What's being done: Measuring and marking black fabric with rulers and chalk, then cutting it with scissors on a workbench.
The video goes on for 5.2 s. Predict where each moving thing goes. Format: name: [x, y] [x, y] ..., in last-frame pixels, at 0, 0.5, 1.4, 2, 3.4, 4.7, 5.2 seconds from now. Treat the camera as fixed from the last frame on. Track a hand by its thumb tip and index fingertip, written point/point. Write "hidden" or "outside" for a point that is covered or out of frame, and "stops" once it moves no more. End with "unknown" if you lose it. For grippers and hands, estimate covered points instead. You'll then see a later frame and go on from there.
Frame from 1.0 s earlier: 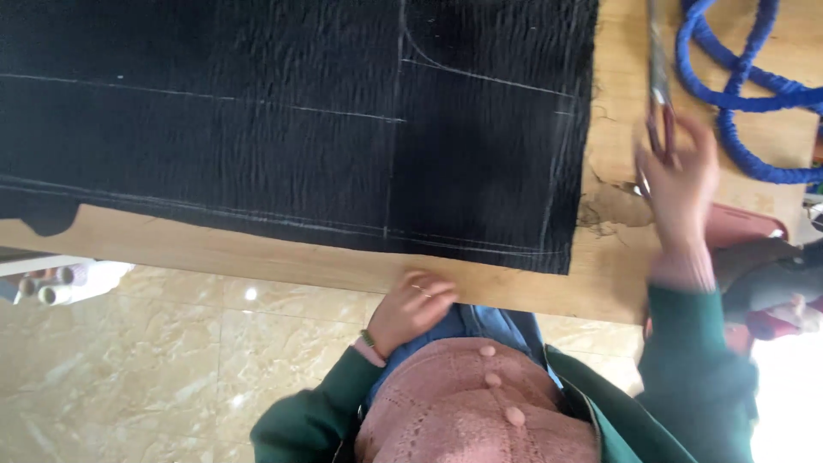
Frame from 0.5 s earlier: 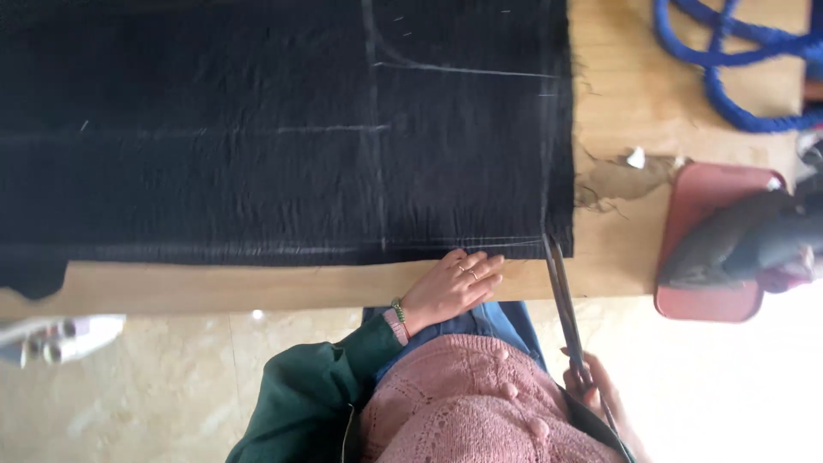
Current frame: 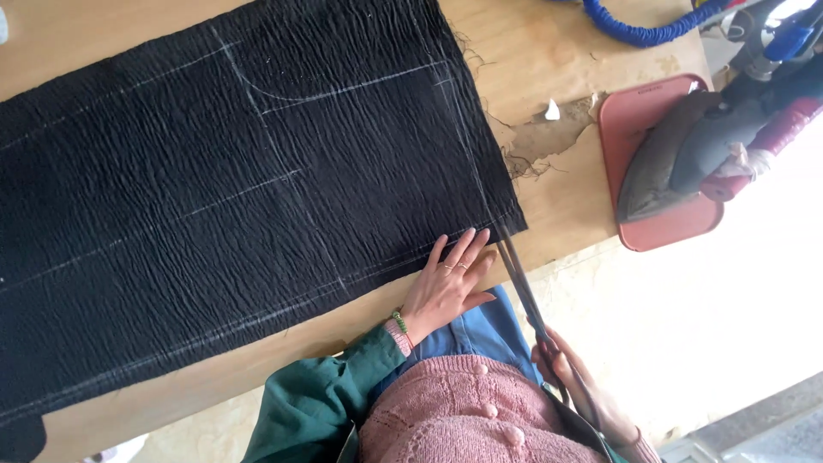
large tailor's scissors: [535, 319] [519, 293] [524, 292] [502, 238] [486, 171] [493, 172] hidden
left hand: [497, 296]/[495, 252] [502, 294]/[497, 241] [503, 290]/[492, 239] [503, 290]/[492, 241] [492, 286]/[488, 244] [490, 282]/[488, 240] [499, 277]/[499, 236]
right hand: [558, 357]/[530, 329] [524, 333]/[523, 294] [525, 320]/[522, 295] [499, 253]/[496, 247] [481, 177]/[482, 185] [489, 155]/[480, 171] unknown

